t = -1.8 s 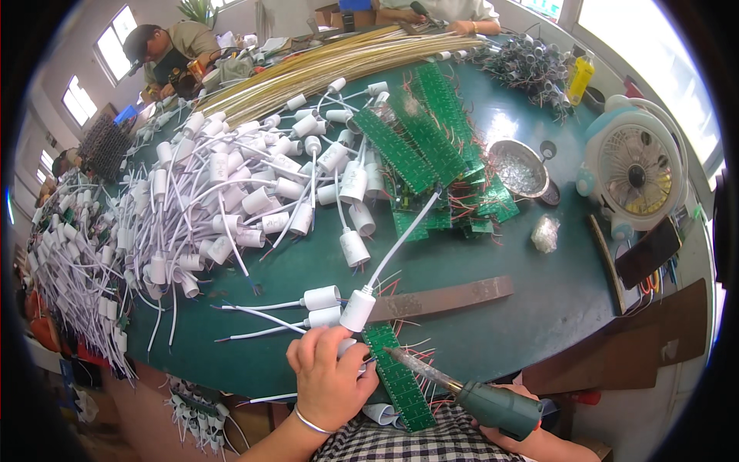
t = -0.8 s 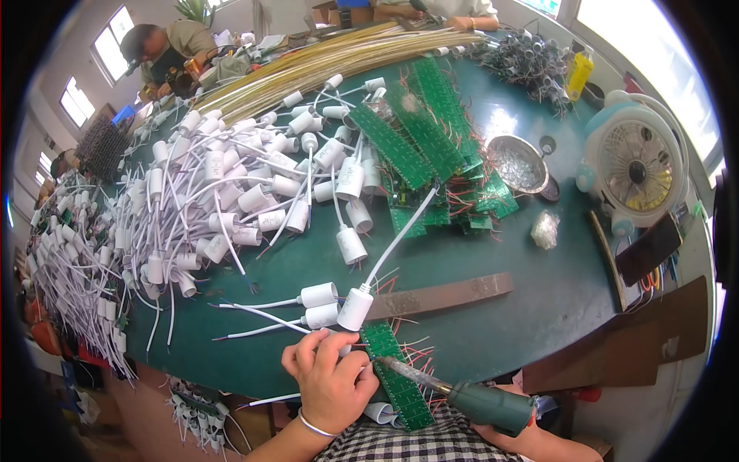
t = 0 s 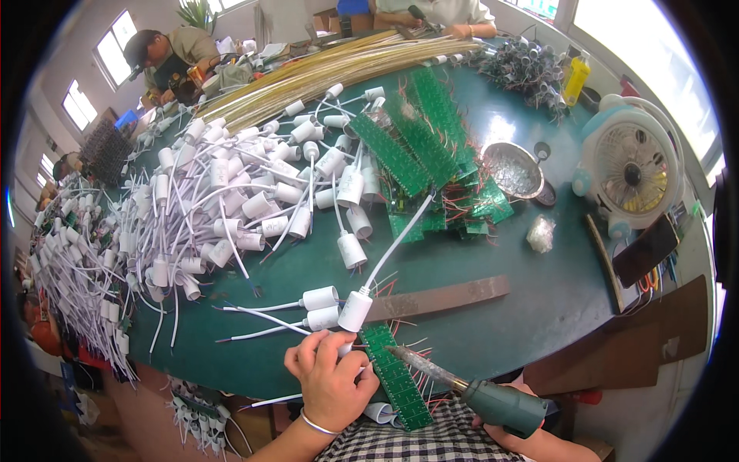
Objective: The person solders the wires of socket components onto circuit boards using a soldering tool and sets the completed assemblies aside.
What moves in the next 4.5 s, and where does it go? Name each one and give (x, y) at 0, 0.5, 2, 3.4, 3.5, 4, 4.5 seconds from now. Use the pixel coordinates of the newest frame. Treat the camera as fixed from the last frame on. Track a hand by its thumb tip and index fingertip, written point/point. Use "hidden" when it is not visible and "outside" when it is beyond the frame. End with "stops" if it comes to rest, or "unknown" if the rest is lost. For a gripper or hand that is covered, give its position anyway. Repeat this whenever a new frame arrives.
green soldering gun: (497, 405) (512, 383) (521, 383) (486, 411) (486, 410) (490, 411) (504, 403)
white socket with cable: (343, 350) (356, 373) (356, 343) stops
white socket with cable: hidden hidden (231, 324) (347, 374) stops
left hand: (363, 369)/(360, 367) (349, 378)/(358, 364) (242, 324)/(229, 310) (366, 379)/(366, 377) stops
right hand: (483, 413)/(478, 398) (493, 405)/(486, 392) (503, 398)/(493, 382) (477, 425)/(476, 413) (476, 425)/(476, 412) (481, 426)/(478, 411) (492, 428)/(500, 391)

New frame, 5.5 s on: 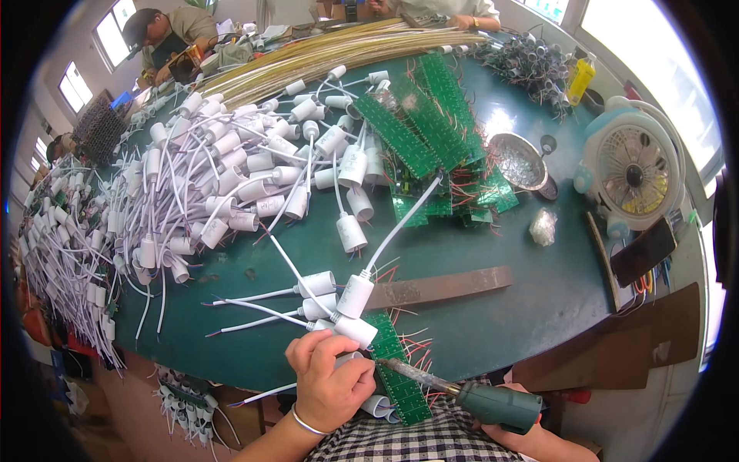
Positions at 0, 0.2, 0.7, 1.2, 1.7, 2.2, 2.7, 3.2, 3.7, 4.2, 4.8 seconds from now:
green soldering gun: (491, 404) (488, 403) (586, 312) (603, 264) (529, 391) (499, 407) (494, 410) (504, 403) (521, 366) (512, 353) (515, 359)
left hand: (362, 371)/(366, 369) (361, 369)/(365, 367) (356, 367)/(357, 367) (366, 367)/(370, 363) (366, 372)/(368, 366) (362, 372)/(367, 367) (361, 371)/(368, 366) (359, 370)/(365, 364) (354, 378)/(362, 360) (191, 204)/(174, 185) (182, 299)/(177, 278)
right hand: (479, 420)/(481, 395) (477, 419)/(476, 398) (567, 331)/(565, 304) (588, 284)/(589, 262) (507, 413)/(500, 389) (482, 423)/(480, 408) (478, 426)/(478, 416) (475, 411)/(485, 389) (500, 394)/(507, 375) (496, 387)/(505, 364) (490, 389)/(497, 370)

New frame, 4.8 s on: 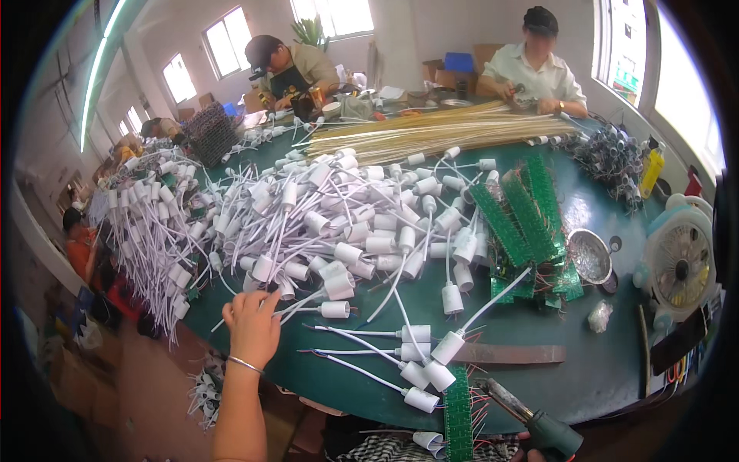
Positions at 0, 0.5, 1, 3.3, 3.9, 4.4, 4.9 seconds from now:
green soldering gun: (548, 431) (552, 445) (539, 461) outside outside outside outside
white socket with cable: hidden (355, 303) hidden hidden (418, 430) hidden hidden
left hand: (280, 314)/(282, 296) (362, 322)/(357, 293) (423, 433)/(429, 427) (421, 426)/(424, 421) stops
right hand: (521, 452)/(531, 438) (522, 458)/(531, 443) outside/(514, 458) outside outside outside outside

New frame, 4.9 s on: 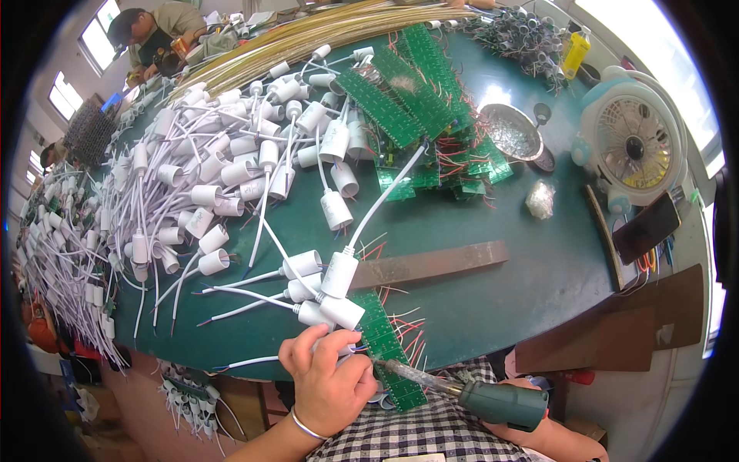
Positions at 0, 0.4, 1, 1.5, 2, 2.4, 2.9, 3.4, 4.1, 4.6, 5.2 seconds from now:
green soldering gun: (494, 402) (514, 394) (514, 391) (537, 373) (540, 369) (541, 388) (537, 396) (532, 394) (518, 370) (435, 406) (437, 395)
white socket with cable: hidden hidden (349, 372) (368, 351) stops
left hand: (359, 370)/(362, 370) (360, 371)/(362, 369) (350, 381)/(347, 361) (344, 360)/(363, 345) (361, 411)/(360, 405) (381, 406)/(386, 402) (380, 408)/(374, 405) (384, 409)/(378, 403) (382, 401)/(383, 399) (385, 400)/(384, 388) (383, 398)/(375, 390)
right hand: (479, 420)/(478, 408) (493, 416)/(488, 399) (495, 409)/(492, 388) (523, 396)/(507, 375) (524, 396)/(507, 368) (515, 411)/(502, 388) (521, 419)/(501, 394) (507, 415)/(502, 395) (491, 397)/(493, 348) (418, 435)/(407, 393) (418, 432)/(416, 358)

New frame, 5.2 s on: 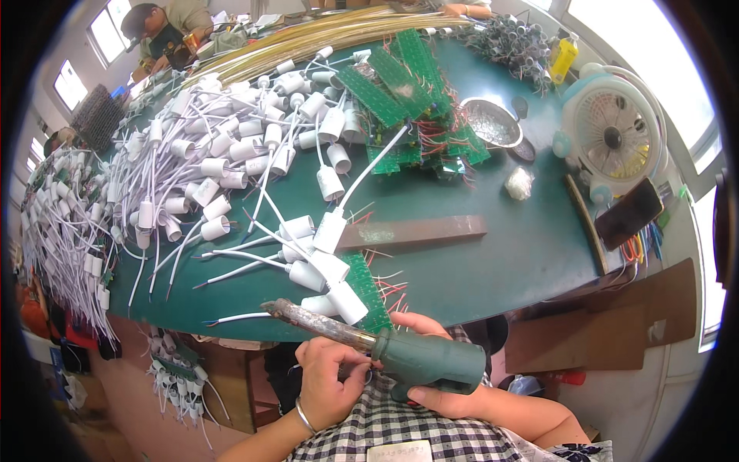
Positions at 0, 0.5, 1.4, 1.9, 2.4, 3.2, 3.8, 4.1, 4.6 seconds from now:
green soldering gun: (418, 358) (511, 376) (493, 398) (500, 397) (504, 393) (526, 357) (517, 366) (507, 370) (505, 377)
white socket with cable: hidden hidden hidden hidden hidden hidden (243, 221) (344, 364) (344, 355)
right hand: (399, 397)/(398, 320) (488, 401)/(497, 350) (479, 414)/(480, 401) (481, 417)/(483, 405) (484, 408)/(484, 400) (496, 376)/(500, 351) (502, 387)/(493, 364) (483, 383)/(479, 371) (489, 392)/(492, 366)

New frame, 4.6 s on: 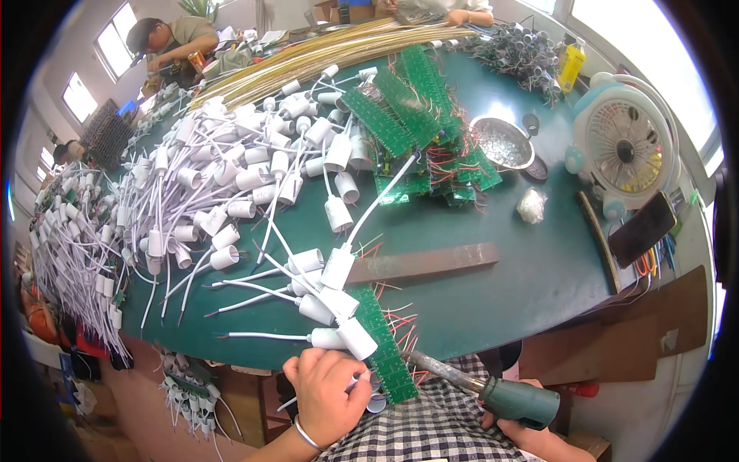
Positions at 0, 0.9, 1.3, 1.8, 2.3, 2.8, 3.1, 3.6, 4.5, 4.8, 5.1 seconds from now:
green soldering gun: (514, 401) (495, 411) (491, 418) (495, 414) (495, 415) (509, 406) (506, 405) (501, 302) (529, 211) (537, 238) (540, 238)
green circuit board strip with red wires: (383, 345) (383, 345) (383, 345) (383, 345) (383, 345) (383, 345) (383, 345) (382, 344) (318, 375) (170, 395) (86, 403)
white socket with cable: (338, 303) (338, 303) (338, 303) (338, 303) (338, 303) (338, 303) (338, 303) (338, 301) (294, 309) hidden hidden
white socket with cable: (328, 338) (328, 338) (328, 338) (328, 338) (328, 338) (328, 338) (328, 338) (326, 330) (273, 335) hidden hidden
white socket with cable: (357, 338) (357, 338) (357, 338) (357, 338) (357, 338) (357, 338) (357, 338) (357, 336) (281, 343) (119, 389) hidden
left hand: (365, 379)/(362, 375) (365, 377)/(360, 372) (366, 376)/(361, 371) (367, 377)/(360, 373) (368, 375)/(362, 373) (366, 376)/(361, 374) (365, 376)/(360, 374) (367, 376)/(362, 372) (289, 403)/(293, 401) (156, 443)/(177, 431) (90, 430)/(87, 400)
right hand: (497, 416)/(501, 390) (480, 428)/(481, 412) (478, 432)/(482, 414) (476, 428)/(477, 414) (479, 433)/(478, 419) (486, 417)/(482, 412) (486, 426)/(484, 409) (517, 318)/(478, 277) (545, 235)/(512, 201) (551, 259)/(520, 224) (555, 254)/(522, 228)

